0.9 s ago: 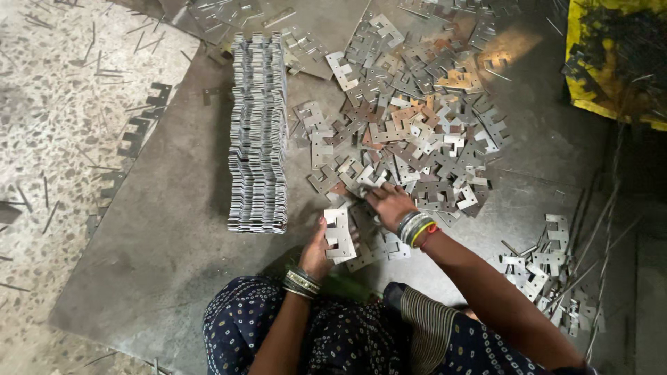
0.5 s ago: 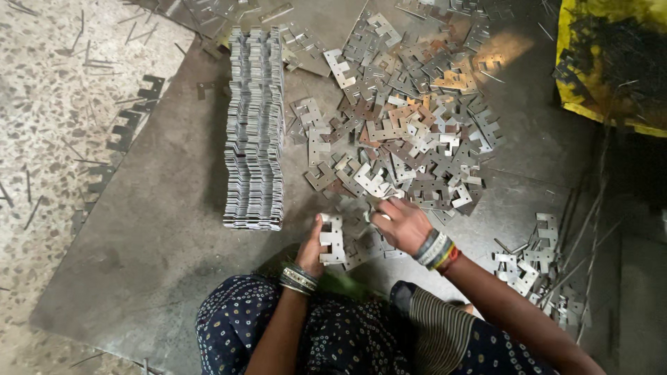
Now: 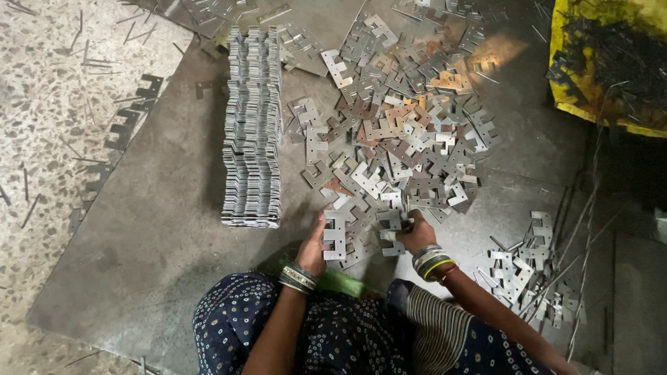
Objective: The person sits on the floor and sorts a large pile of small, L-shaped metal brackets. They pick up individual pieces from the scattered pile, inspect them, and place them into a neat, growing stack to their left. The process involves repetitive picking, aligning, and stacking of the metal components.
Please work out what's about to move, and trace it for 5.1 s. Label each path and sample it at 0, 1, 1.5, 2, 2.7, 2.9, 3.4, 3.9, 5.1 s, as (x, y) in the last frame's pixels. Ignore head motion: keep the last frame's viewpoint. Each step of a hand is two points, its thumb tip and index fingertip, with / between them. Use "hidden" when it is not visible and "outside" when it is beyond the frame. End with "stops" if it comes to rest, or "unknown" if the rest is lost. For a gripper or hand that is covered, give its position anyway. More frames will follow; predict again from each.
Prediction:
small stack of notched metal plates: (335, 235) (324, 239) (325, 235) (326, 240) (335, 233) (341, 233) (347, 245) (347, 253) (346, 243)
left hand: (321, 216)/(339, 218) (302, 216)/(318, 216) (311, 218)/(325, 213) (309, 215)/(323, 207) (338, 225)/(339, 217) (336, 228)/(344, 221) (347, 232)/(348, 221) (351, 233)/(350, 225) (320, 214)/(348, 223)
right hand: (397, 233)/(408, 216) (372, 225)/(360, 211) (376, 222)/(369, 208) (377, 247)/(367, 234) (380, 255)/(385, 247) (425, 235)/(418, 229) (392, 218)/(412, 200) (398, 221)/(416, 200) (384, 233)/(378, 224)

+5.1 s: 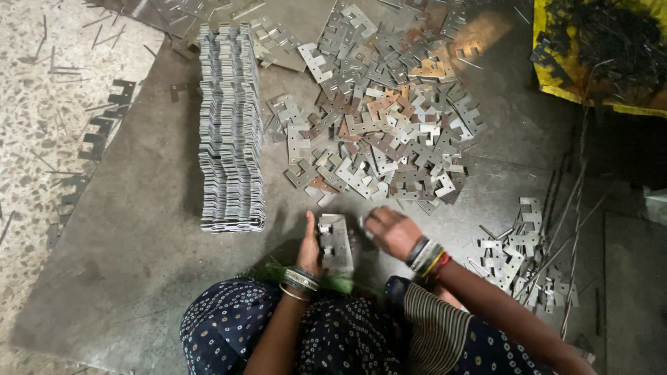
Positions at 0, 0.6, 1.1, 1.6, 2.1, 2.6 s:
small stack of notched metal plates: (335, 243) (343, 248) (358, 244) stops
grey notched metal plate: hidden (402, 187) (403, 202) (401, 209) (396, 215) hidden
left hand: (306, 214)/(336, 221) (321, 218)/(350, 229) (347, 218)/(365, 226) (357, 228)/(364, 230) (363, 235)/(365, 234) (362, 233)/(362, 228)
right hand: (373, 229)/(366, 221) (428, 199)/(415, 186) (425, 210)/(416, 193) (408, 224)/(416, 197) (393, 222)/(402, 210) (415, 226)/(412, 213)

